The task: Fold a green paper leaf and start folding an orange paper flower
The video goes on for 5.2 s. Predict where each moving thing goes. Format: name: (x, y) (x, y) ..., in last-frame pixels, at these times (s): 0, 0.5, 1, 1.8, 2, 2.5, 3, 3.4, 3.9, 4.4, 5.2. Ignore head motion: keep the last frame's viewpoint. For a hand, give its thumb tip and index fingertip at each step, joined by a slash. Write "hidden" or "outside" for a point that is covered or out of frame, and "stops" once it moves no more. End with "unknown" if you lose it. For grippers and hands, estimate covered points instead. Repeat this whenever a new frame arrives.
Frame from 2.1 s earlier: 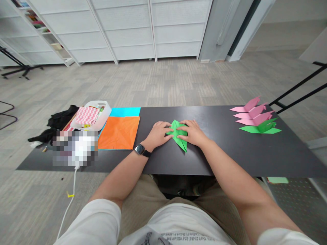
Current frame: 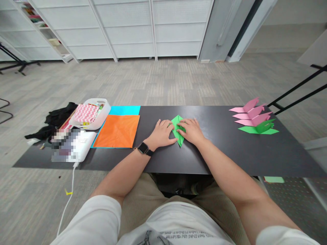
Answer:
left hand: (177, 139)/(175, 131) (179, 147)/(177, 132) (181, 142)/(177, 138) (176, 136)/(176, 133) (174, 133)/(174, 132) (171, 131)/(171, 128) (173, 134)/(174, 131) (173, 132)/(174, 132) (175, 129)/(175, 122) (170, 125)/(175, 119) (173, 132)/(176, 131)
right hand: (178, 130)/(176, 126) (178, 130)/(176, 126) (179, 130)/(177, 126) (179, 128)/(176, 126) (182, 128)/(178, 124) (182, 132)/(177, 129) (181, 133)/(179, 132) (182, 130)/(180, 131) (185, 126)/(182, 126) (184, 126)/(182, 126) (190, 127)/(183, 127)

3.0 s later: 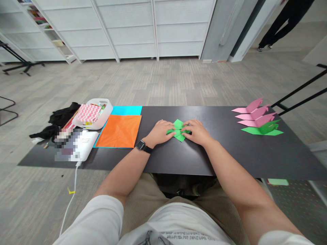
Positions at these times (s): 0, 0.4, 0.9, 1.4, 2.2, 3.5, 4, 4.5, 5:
left hand: (175, 134)/(176, 131) (175, 132)/(176, 132) (176, 130)/(177, 122) (172, 125)/(177, 119) (175, 132)/(177, 131) (178, 138)/(183, 136) (179, 144)/(181, 136) (177, 141)/(179, 137) (180, 137)/(179, 138)
right hand: (183, 134)/(181, 133) (184, 130)/(182, 131) (187, 126)/(183, 126) (186, 126)/(184, 127) (192, 127)/(185, 127) (188, 131)/(184, 131) stops

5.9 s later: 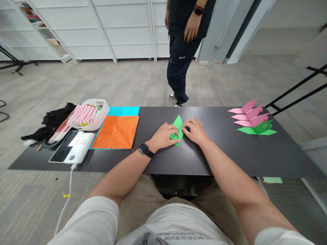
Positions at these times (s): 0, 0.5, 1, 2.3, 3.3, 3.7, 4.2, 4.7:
left hand: (179, 142)/(178, 137) (179, 143)/(180, 135) (180, 143)/(181, 136) (180, 144)/(181, 135) (178, 146)/(181, 142) (178, 146)/(180, 145) (164, 129)/(167, 130) (169, 131)/(171, 130)
right hand: (183, 129)/(182, 129) (182, 129)/(182, 128) (185, 127)/(185, 124) (184, 128)/(188, 119) (183, 128)/(185, 122) (182, 130)/(181, 128) (182, 131)/(179, 130) (181, 132)/(179, 131)

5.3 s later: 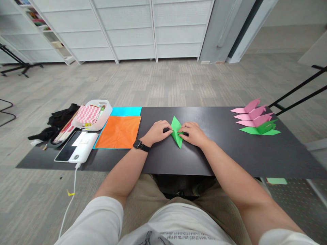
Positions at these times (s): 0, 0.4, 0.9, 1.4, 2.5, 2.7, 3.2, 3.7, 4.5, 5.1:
left hand: (171, 131)/(171, 131) (173, 131)/(172, 131) (173, 131)/(173, 131) (173, 130)/(172, 129) (177, 144)/(176, 135) (177, 140)/(175, 131) (175, 134)/(172, 127) (169, 125)/(169, 124) (174, 131)/(176, 128) (174, 131)/(176, 129)
right hand: (180, 135)/(178, 134) (180, 135)/(178, 134) (179, 135)/(178, 132) (180, 133)/(177, 131) (181, 132)/(178, 131) (181, 132)/(177, 131) (180, 133)/(177, 131) (180, 133)/(177, 131) (184, 131)/(181, 127) (183, 132)/(181, 130)

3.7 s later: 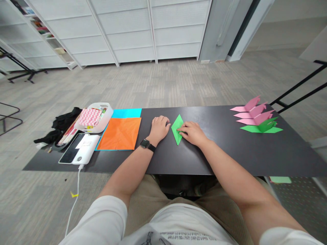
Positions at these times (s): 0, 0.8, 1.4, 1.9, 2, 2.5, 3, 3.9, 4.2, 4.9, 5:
left hand: (169, 125)/(169, 124) (174, 131)/(176, 128) (173, 131)/(176, 129) (172, 130)/(174, 132) (171, 132)/(174, 133) (177, 134)/(176, 133) (176, 134)/(176, 134) (173, 133)/(171, 133) (174, 135)/(170, 133) (173, 136)/(176, 130) (173, 135)/(176, 130)
right hand: (180, 133)/(177, 131) (184, 131)/(181, 127) (183, 132)/(181, 130) (182, 131)/(179, 131) (184, 131)/(179, 132) (179, 134)/(178, 132) (184, 131)/(184, 132) (183, 132)/(182, 132) (183, 132)/(182, 132) (184, 129)/(182, 126) (184, 129)/(181, 129)

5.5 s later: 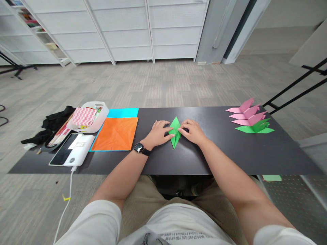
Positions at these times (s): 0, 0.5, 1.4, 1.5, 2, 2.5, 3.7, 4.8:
right hand: (179, 129)/(179, 131) (181, 134)/(178, 131) (183, 131)/(179, 128) (183, 131)/(179, 129) (185, 134)/(177, 131) (183, 130)/(177, 129) stops

